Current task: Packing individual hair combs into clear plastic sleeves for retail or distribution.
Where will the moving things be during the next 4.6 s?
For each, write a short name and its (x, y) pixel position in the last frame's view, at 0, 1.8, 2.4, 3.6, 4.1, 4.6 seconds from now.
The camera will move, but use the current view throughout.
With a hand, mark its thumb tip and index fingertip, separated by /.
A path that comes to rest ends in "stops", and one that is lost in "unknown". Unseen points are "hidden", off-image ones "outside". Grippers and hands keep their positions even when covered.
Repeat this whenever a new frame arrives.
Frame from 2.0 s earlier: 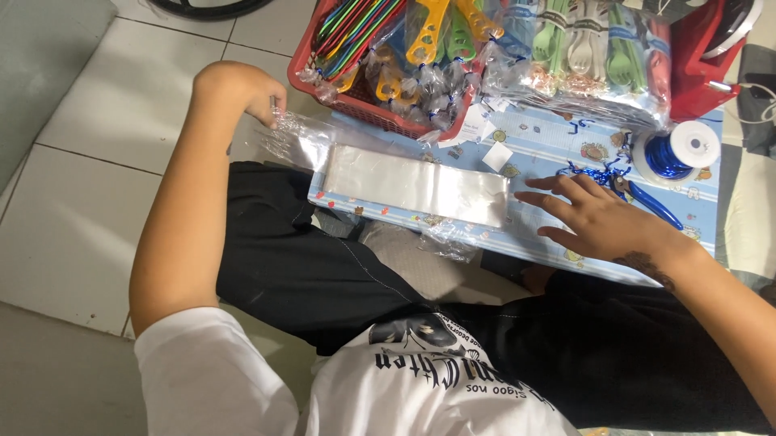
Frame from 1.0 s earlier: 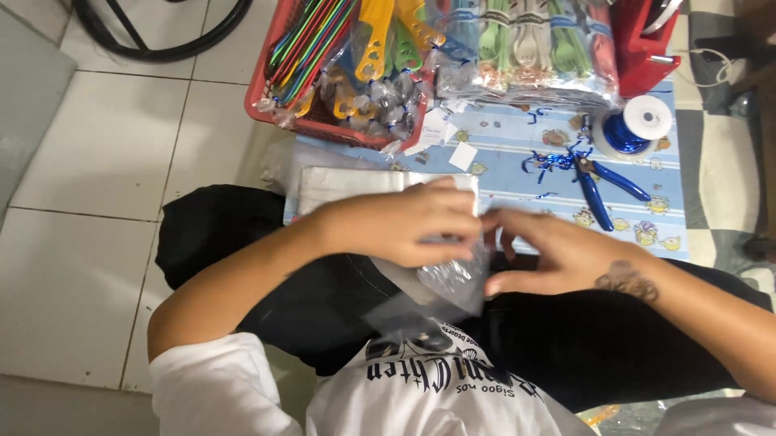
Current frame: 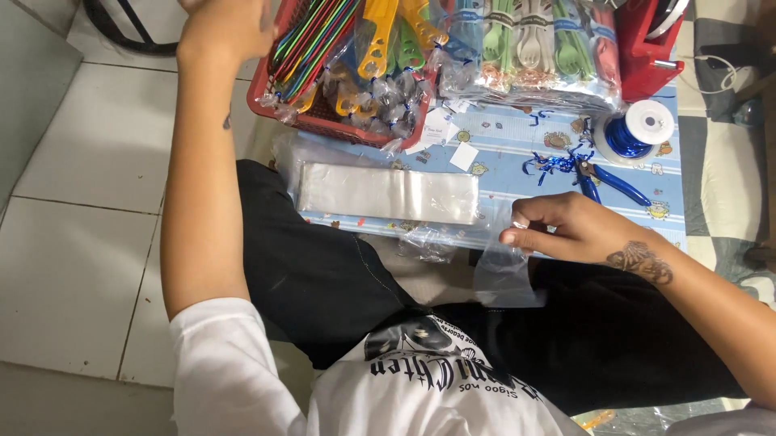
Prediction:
clear plastic sleeve: (504, 264) (507, 243) (493, 249) (500, 236) (503, 230) (496, 235)
black comb: hidden (350, 13) (458, 109) (455, 107) (442, 102) (459, 118)
left hand: (269, 39)/(265, 34) outside outside outside outside (414, 20)/(435, 18)
right hand: (509, 241)/(526, 248) (525, 237)/(525, 234) (513, 237)/(499, 228) (524, 222)/(519, 216) (523, 217)/(527, 214) (517, 218)/(523, 219)

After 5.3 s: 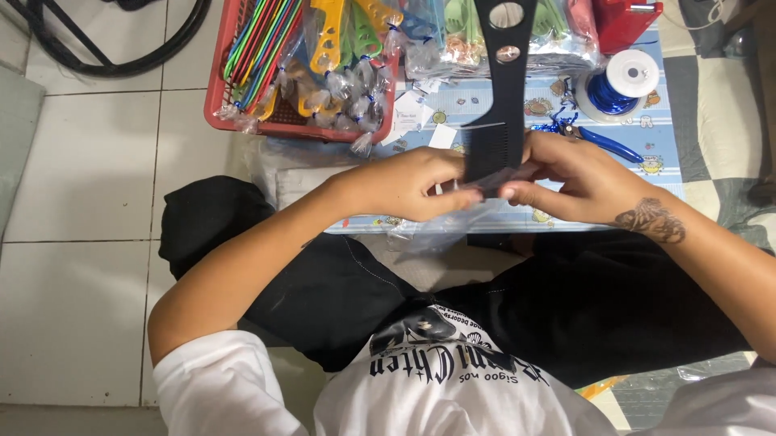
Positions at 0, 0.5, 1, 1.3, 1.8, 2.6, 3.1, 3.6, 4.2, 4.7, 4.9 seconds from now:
clear plastic sleeve: (451, 218) (426, 222) (431, 221) (431, 201) (395, 173) (408, 191) (436, 221) (442, 208) (442, 208) (437, 209) (434, 209)
black comb: (503, 103) (546, 140) (526, 168) (433, 199) (396, 170) (408, 192) (444, 217) (443, 211) (442, 212) (437, 214) (435, 213)
small white paper label: (443, 137) (443, 137) (443, 137) hidden hidden hidden (529, 148) (520, 125) (495, 126) (486, 138) (496, 147)
left hand: (477, 199)/(464, 203) (456, 211)/(420, 201) (462, 195)/(428, 202) (431, 150)/(467, 146) (396, 119)/(412, 118) (425, 143)/(438, 141) (461, 173)/(473, 173) (459, 173)/(462, 172) (464, 184)/(453, 181) (462, 182)/(455, 183) (458, 177)/(454, 177)
right hand: (509, 198)/(507, 177) (573, 119)/(551, 122) (553, 203)/(519, 140) (517, 175)/(494, 143) (481, 150)/(437, 143) (510, 224)/(508, 222) (543, 165)/(530, 129) (536, 139)/(544, 121) (507, 146)/(513, 109) (499, 155)/(497, 117) (499, 162)/(484, 137)

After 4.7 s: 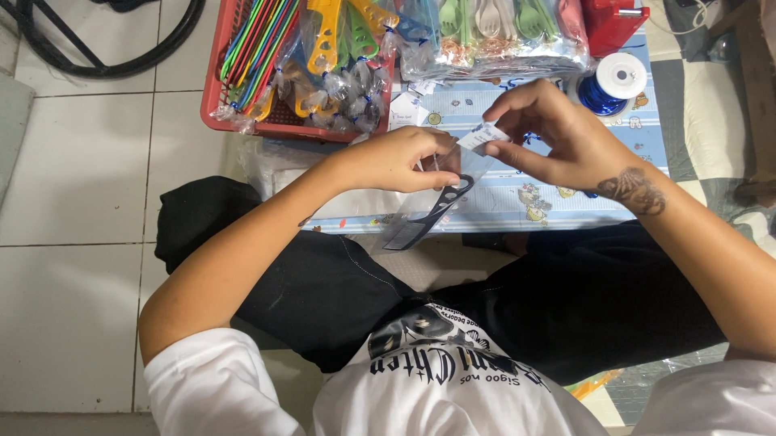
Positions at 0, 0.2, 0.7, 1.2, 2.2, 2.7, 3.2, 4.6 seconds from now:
clear plastic sleeve: (434, 208) (431, 208) (425, 210) (425, 214) (431, 216) (448, 208) (536, 149) (454, 199)
black comb: (434, 213) (432, 212) (424, 215) (426, 217) (439, 222) (441, 220) (531, 168) (458, 199)
small white paper label: (483, 138) (492, 146) (488, 142) (462, 169) (457, 185) (473, 186) hidden (423, 236)
left hand: (459, 181)/(452, 182) (455, 177)/(451, 177) (452, 179)/(447, 181) (453, 180)/(445, 181) (465, 202)/(472, 180) (444, 211)/(456, 204) (445, 202)/(471, 162) (461, 175)/(472, 183)
right hand: (495, 154)/(493, 117) (495, 161)/(480, 136) (499, 152)/(481, 121) (487, 179)/(484, 160) (476, 199)/(466, 171) (502, 189)/(485, 173) (589, 147)/(606, 125) (541, 194)/(519, 147)

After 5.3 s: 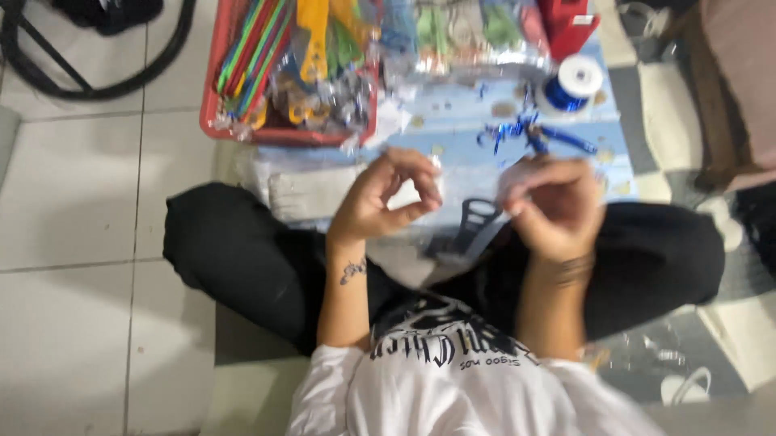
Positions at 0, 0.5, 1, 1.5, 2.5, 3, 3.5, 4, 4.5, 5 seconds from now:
clear plastic sleeve: (473, 230) (432, 200) (426, 208) (432, 204) (429, 212) (424, 209) (426, 211) (428, 221) (435, 220) (457, 216)
black comb: (469, 230) (433, 198) (428, 209) (433, 204) (430, 212) (425, 211) (429, 213) (429, 219) (437, 220) (459, 220)
small white paper label: (412, 232) (410, 240) (413, 244) (422, 242) (420, 247) (408, 236) (412, 236) (415, 252) (432, 253) (459, 242)
left hand: (438, 213)/(438, 171) (434, 157)/(424, 139) (436, 160)/(429, 158) (426, 169)/(431, 156) (435, 163)/(433, 156) (441, 182)/(437, 181) (445, 190)/(444, 181) (438, 178)/(436, 175) (435, 178)/(430, 179) (444, 182)/(436, 184)
right hand: (501, 210)/(520, 184) (459, 153)/(469, 149) (442, 170)/(456, 153) (450, 165)/(456, 160) (441, 164)/(448, 163) (445, 184)/(457, 175) (451, 183)/(456, 180) (444, 175)/(450, 176) (439, 170)/(442, 172) (450, 177)/(451, 175)

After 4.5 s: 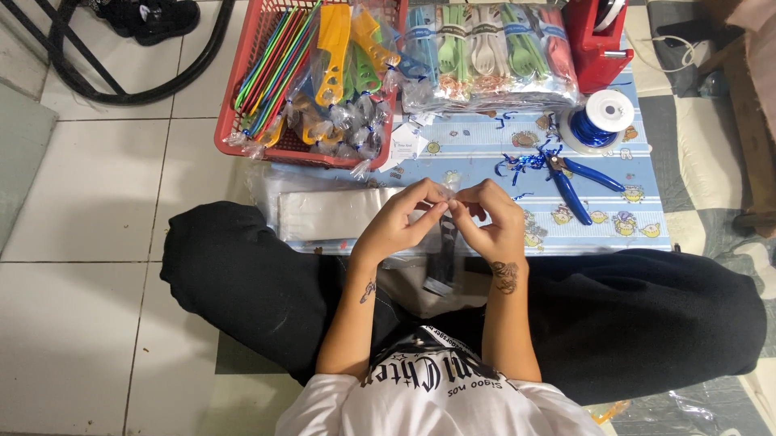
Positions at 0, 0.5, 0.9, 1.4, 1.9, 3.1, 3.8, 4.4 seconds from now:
clear plastic sleeve: (443, 252) (466, 250) (468, 251) (440, 250) (420, 252) (427, 257) (437, 242) (441, 240)
black comb: (444, 252) (467, 254) (468, 255) (440, 252) (414, 258) (425, 257) (438, 242) (442, 240)
small white paper label: (436, 287) (466, 278) (469, 279) (427, 278) hidden (400, 277) (425, 269) (431, 263)
blue twist tie: hidden hidden hidden hidden hidden hidden (505, 198) (466, 203)
left hand: (445, 208)/(440, 208) (454, 213)/(446, 215) (451, 214)/(446, 217) (457, 213)/(456, 215) (457, 224)/(455, 223) (460, 231)/(452, 229) (456, 213)/(449, 212) (454, 214)/(452, 199)
right hand: (450, 199)/(453, 202) (461, 208)/(462, 205) (461, 210)/(462, 210) (464, 210)/(473, 198) (462, 213)/(463, 204) (515, 181)/(514, 167) (506, 191)/(514, 189) (474, 206)/(479, 202)

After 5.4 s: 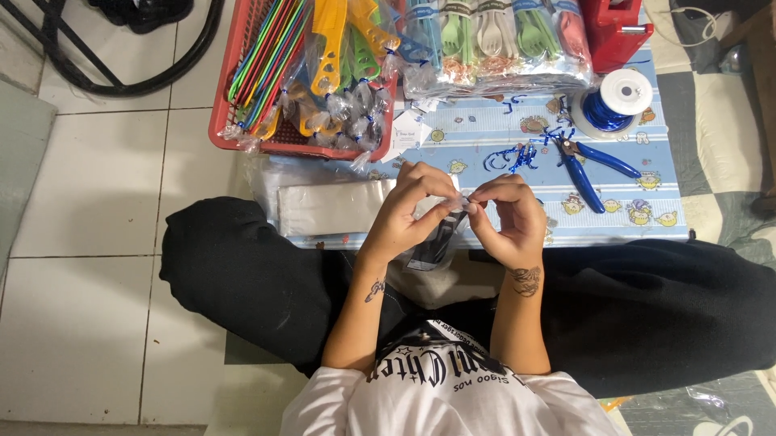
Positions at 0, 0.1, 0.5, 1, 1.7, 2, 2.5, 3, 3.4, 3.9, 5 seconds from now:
clear plastic sleeve: (436, 241) (436, 241) (439, 248) (446, 241) (453, 221) (452, 221) (459, 222) (432, 248) (453, 224) (450, 216) (454, 211)
blue twist tie: (464, 201) (462, 200) (463, 218) (461, 214) (457, 208) (461, 209) (468, 210) (468, 216) (461, 213) (454, 207) (459, 202)
left hand: (457, 202)/(460, 201) (453, 199)/(455, 197) (459, 220)/(459, 215) (457, 230)/(457, 223) (455, 214)/(462, 198) (456, 209)/(460, 192) (460, 221)/(472, 208) (449, 216)/(470, 220) (452, 211)/(464, 219) (445, 211)/(460, 216) (453, 208)/(458, 205)
right hand: (471, 204)/(478, 198) (468, 204)/(476, 199) (471, 228)/(473, 200) (463, 238)/(446, 227) (457, 219)/(468, 213) (457, 212)/(472, 213) (470, 214)/(478, 212) (466, 223)/(478, 222) (457, 223)/(469, 213) (465, 215)/(462, 208) (462, 204)/(467, 204)

